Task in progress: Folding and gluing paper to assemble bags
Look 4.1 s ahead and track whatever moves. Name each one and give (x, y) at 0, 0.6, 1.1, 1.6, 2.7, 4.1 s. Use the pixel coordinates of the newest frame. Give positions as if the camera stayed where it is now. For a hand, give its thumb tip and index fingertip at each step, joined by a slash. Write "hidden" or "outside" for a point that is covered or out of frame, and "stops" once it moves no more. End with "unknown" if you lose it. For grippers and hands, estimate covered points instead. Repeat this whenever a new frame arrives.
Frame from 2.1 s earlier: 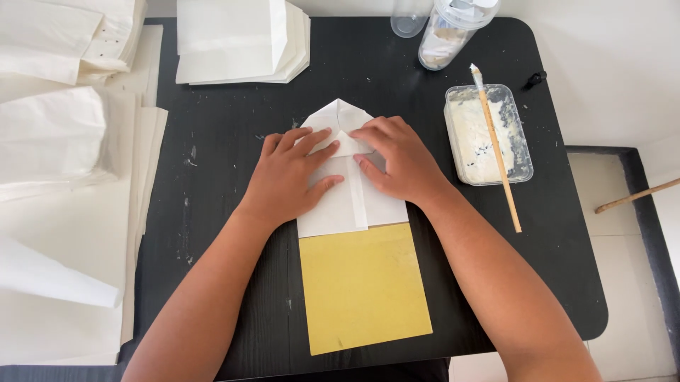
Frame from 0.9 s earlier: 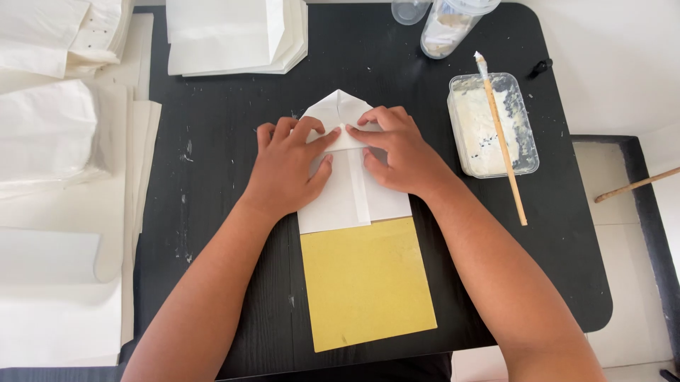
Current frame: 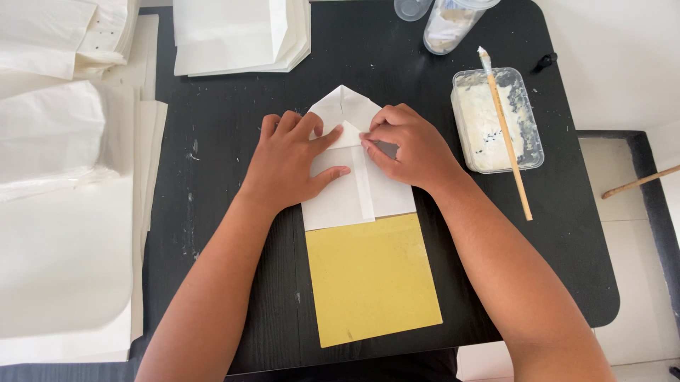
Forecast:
wooden glue brush: (506, 134) (506, 134) (506, 134) (506, 134) (506, 134) outside
left hand: (346, 169)/(336, 136) (342, 171)/(336, 150) (343, 171)/(336, 141) (353, 173)/(345, 143) (351, 188)/(355, 171) (350, 175)/(351, 167)
right hand: (368, 145)/(369, 146) (362, 152)/(357, 142) (356, 152)/(350, 136) (370, 154)/(369, 153) (397, 156)/(390, 96) (592, 118)/(570, 111)

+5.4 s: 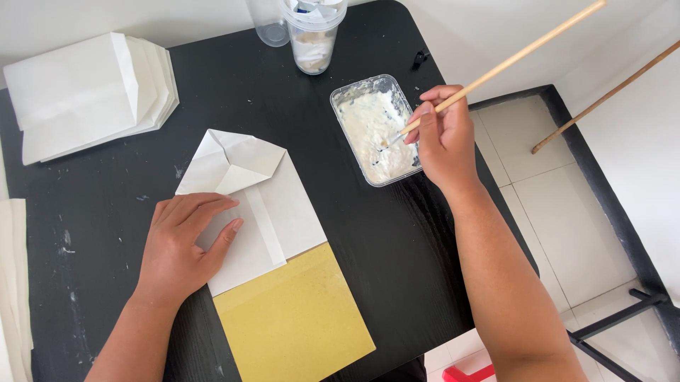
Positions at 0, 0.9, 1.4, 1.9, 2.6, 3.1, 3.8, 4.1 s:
wooden glue brush: (494, 72) (501, 71) (495, 80) (495, 72) (494, 74) (496, 73) (526, 78) (479, 95)
left hand: (236, 221)/(235, 206) (234, 221)/(234, 208) (235, 221)/(237, 208) (233, 220)/(236, 208) (235, 220)/(236, 209) (234, 220)/(237, 209) (234, 220)/(236, 209) (220, 204)/(197, 178)
right hand: (431, 104)/(427, 99) (428, 108)/(426, 100) (418, 114)/(419, 105) (432, 105)/(431, 96) (441, 99)/(441, 91) (442, 99)/(440, 92) (453, 94)/(453, 89) (459, 89)/(449, 99)

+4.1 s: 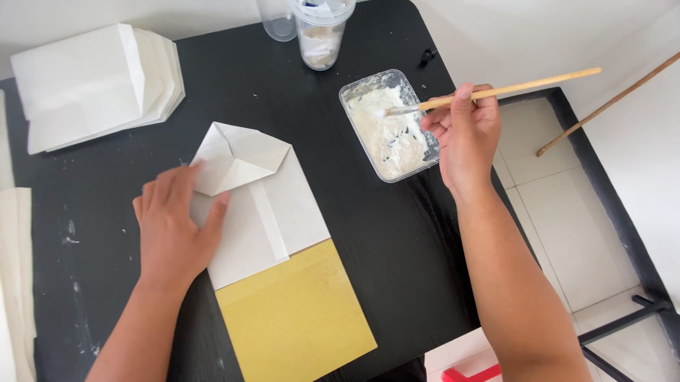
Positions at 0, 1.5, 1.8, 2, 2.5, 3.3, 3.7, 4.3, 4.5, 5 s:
wooden glue brush: (489, 92) (319, 115) (320, 127) (324, 129) (315, 138) (313, 132) (318, 127) (328, 128) (314, 130) (317, 130)
white paper bag with yellow card insert: (260, 212) (275, 238) stops
left hand: (225, 197)/(202, 170) (283, 233)/(263, 183) (282, 232)/(259, 181) (279, 231)/(260, 182) (277, 229)/(262, 181) (276, 230)/(262, 182) (281, 235)/(262, 183) (284, 240)/(261, 184) stops
right hand: (469, 86)/(457, 97) (274, 121)/(287, 118) (268, 144)/(277, 128) (270, 150)/(275, 131) (255, 161)/(258, 145) (252, 153)/(256, 143) (255, 146)/(261, 136) (261, 143)/(265, 131) (250, 150)/(255, 139) (257, 157)/(262, 134)

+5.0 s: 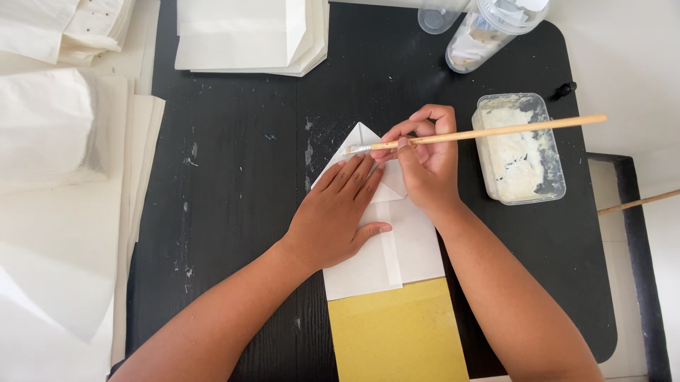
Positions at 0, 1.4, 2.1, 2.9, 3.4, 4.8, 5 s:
wooden glue brush: (476, 134) (482, 127) (480, 135) (490, 134) (492, 143) (511, 145) (516, 152)
right hand: (399, 141)/(415, 121) (407, 125)/(415, 118) (405, 130)/(412, 121) (417, 128)/(424, 120) (424, 127)/(435, 113) (428, 142)/(436, 123) (432, 142)/(447, 125)

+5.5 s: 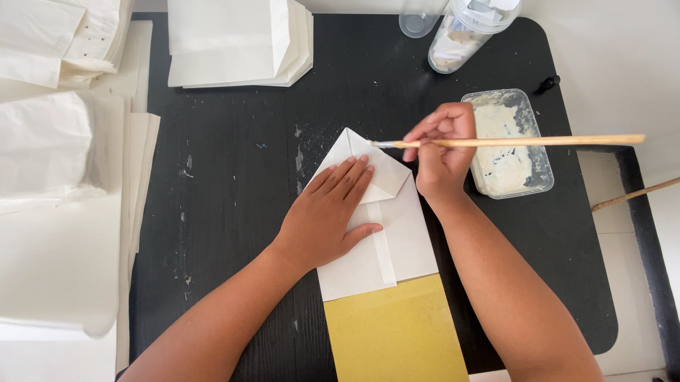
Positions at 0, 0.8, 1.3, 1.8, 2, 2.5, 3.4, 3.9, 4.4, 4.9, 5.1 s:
wooden glue brush: (506, 142) (454, 124) (464, 131) (473, 142) (494, 146) (511, 144) (473, 117) (471, 140) (477, 164) (485, 165) (529, 133)
right hand: (422, 140)/(434, 123) (385, 129)/(383, 143) (401, 120)/(402, 113) (401, 140)/(401, 129) (414, 141)/(406, 137) (425, 139)/(415, 150) (386, 123)/(401, 119) (386, 135)/(398, 118) (393, 147)/(385, 137) (396, 150)/(389, 147) (423, 130)/(411, 121)

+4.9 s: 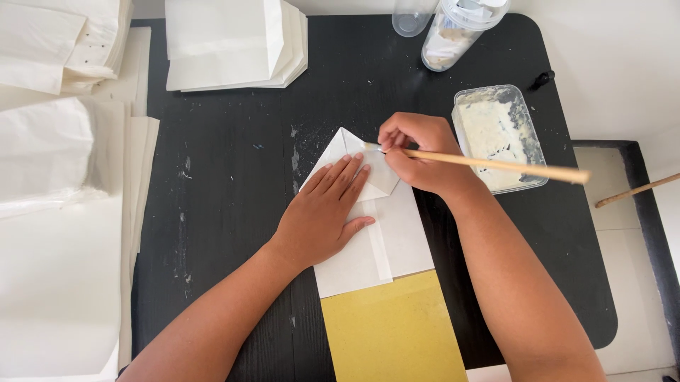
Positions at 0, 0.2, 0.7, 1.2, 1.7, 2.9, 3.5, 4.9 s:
wooden glue brush: (476, 161) (517, 128) (615, 165) outside (526, 143) (504, 142) stops
white paper bag with yellow card insert: (367, 218) (367, 219) (379, 225) (385, 229) (384, 227) (363, 222) (343, 223) (350, 231)
left hand: (375, 220)/(368, 168) (376, 222)/(368, 167) (377, 220)/(386, 172) (363, 199)/(373, 191) (359, 193)/(367, 190) (346, 192)/(317, 151) (326, 169)/(309, 128) (333, 176)/(320, 120)
right hand: (389, 148)/(382, 145) (414, 127)/(402, 119) (475, 147)/(469, 145) outside/(594, 118) (520, 127)/(507, 127) (373, 174)/(405, 155) (340, 188)/(371, 166) (357, 164)/(372, 165)

